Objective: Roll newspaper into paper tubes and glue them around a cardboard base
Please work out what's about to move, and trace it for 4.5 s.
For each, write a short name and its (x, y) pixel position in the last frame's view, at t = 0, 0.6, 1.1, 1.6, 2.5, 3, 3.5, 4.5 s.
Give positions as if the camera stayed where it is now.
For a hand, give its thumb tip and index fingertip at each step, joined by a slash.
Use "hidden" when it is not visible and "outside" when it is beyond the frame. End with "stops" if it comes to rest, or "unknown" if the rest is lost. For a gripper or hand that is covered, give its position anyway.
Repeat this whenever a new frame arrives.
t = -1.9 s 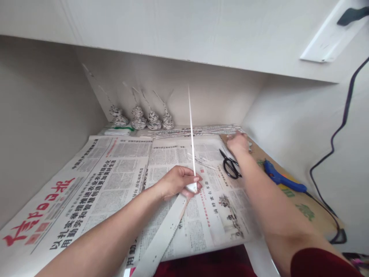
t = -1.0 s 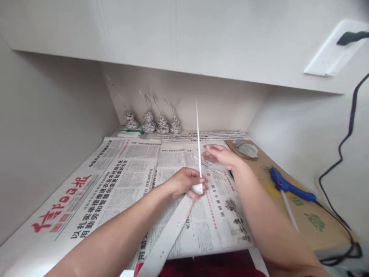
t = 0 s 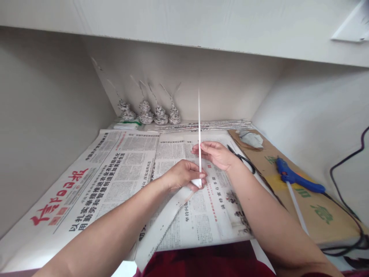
white rolled paper tube: (199, 138) (203, 131) (204, 130) (208, 130) (210, 127) (209, 130) (218, 123) (245, 130)
left hand: (209, 176)/(208, 178) (210, 177)/(209, 179) (210, 177)/(209, 179) (210, 177)/(209, 179) (209, 177)/(208, 179) (209, 177)/(209, 179) (208, 179)/(208, 177) (166, 152)/(171, 151)
right hand: (201, 146)/(197, 148) (202, 145)/(198, 148) (203, 145)/(197, 148) (205, 142)/(201, 146) (206, 143)/(202, 146) (208, 140)/(202, 144) (209, 139)/(207, 143) (209, 136)/(206, 138)

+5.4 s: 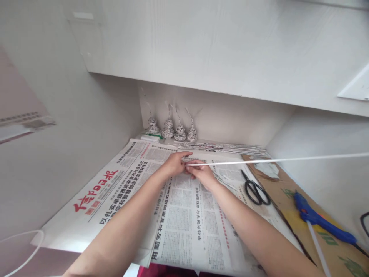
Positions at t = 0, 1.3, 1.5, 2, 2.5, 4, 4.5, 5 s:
white rolled paper tube: (268, 161) (199, 185) (213, 198) (216, 222) (218, 225) (209, 216) (218, 217) (211, 215)
left hand: (185, 167)/(193, 154) (169, 146)/(169, 147) (169, 146)/(169, 147) (164, 144)/(167, 146) (160, 142)/(163, 146) stops
right hand: (187, 167)/(187, 164) (195, 208)/(189, 196) (231, 223)/(229, 205) (232, 242)/(229, 258) (237, 239)/(237, 261) (224, 232)/(218, 242) (240, 242)/(242, 273) (218, 223)/(211, 227)

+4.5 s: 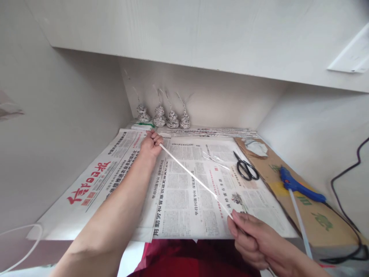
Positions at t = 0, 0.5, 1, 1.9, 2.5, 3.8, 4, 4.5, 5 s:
white rolled paper tube: (212, 194) (206, 193) (203, 192) (201, 188) (201, 186) (201, 190) (201, 190) (203, 190) (200, 187)
left hand: (149, 130)/(152, 132) (149, 131)/(153, 132) (152, 128)/(156, 130) (151, 128)/(156, 130) (151, 127)/(155, 131) (156, 128)/(160, 132) (157, 128)/(161, 132) (161, 129)/(164, 133) (168, 133)/(174, 133)
right hand: (232, 212)/(234, 235) (212, 198)/(206, 203) (209, 201)/(209, 210) (208, 195)/(208, 204) (201, 191)/(203, 196) (191, 174)/(192, 184) (193, 173)/(192, 185) (187, 166)/(187, 177) (185, 156)/(180, 165)

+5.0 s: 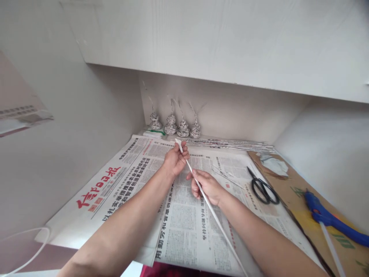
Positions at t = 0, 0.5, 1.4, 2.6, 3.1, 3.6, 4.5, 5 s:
white rolled paper tube: (210, 206) (213, 206) (215, 204) (221, 202) (225, 206) (221, 212) (220, 201) (218, 199)
left hand: (178, 143)/(185, 143) (180, 144)/(185, 148) (188, 146)/(193, 148) (200, 151)/(206, 155) (206, 160)/(213, 163) (213, 166)/(214, 168) (185, 146)/(190, 149) (185, 144)/(189, 147)
right hand: (195, 169)/(189, 178) (195, 173)/(189, 179) (198, 170)/(194, 177) (204, 165)/(199, 172) (214, 157)/(208, 162) (211, 161)/(212, 164) (199, 171)/(199, 182) (200, 168)/(199, 178)

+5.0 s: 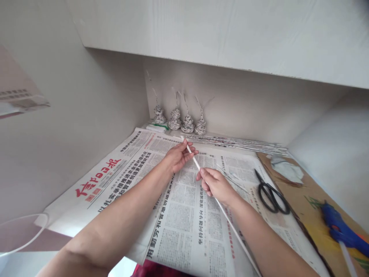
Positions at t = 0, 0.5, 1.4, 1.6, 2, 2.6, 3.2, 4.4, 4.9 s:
left hand: (187, 140)/(191, 144) (187, 142)/(192, 142) (185, 138)/(189, 141) (183, 138)/(188, 139) (181, 136)/(185, 139) (178, 135)/(182, 140) (176, 135)/(182, 138) (199, 149)/(204, 153) (201, 151)/(206, 154)
right hand: (202, 168)/(200, 178) (201, 169)/(199, 180) (202, 168)/(203, 181) (199, 170)/(197, 178) (200, 169)/(196, 179) (195, 175)/(197, 183) (196, 176)/(202, 186) (203, 167)/(198, 173) (206, 165)/(202, 174)

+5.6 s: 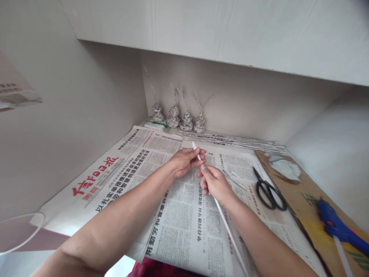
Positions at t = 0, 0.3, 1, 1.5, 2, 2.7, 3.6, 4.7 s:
left hand: (199, 149)/(204, 151) (198, 147)/(202, 149) (198, 148)/(202, 151) (201, 149)/(204, 153) (202, 149)/(205, 153) (202, 150)/(206, 152) (202, 149)/(204, 152) (194, 144)/(198, 147)

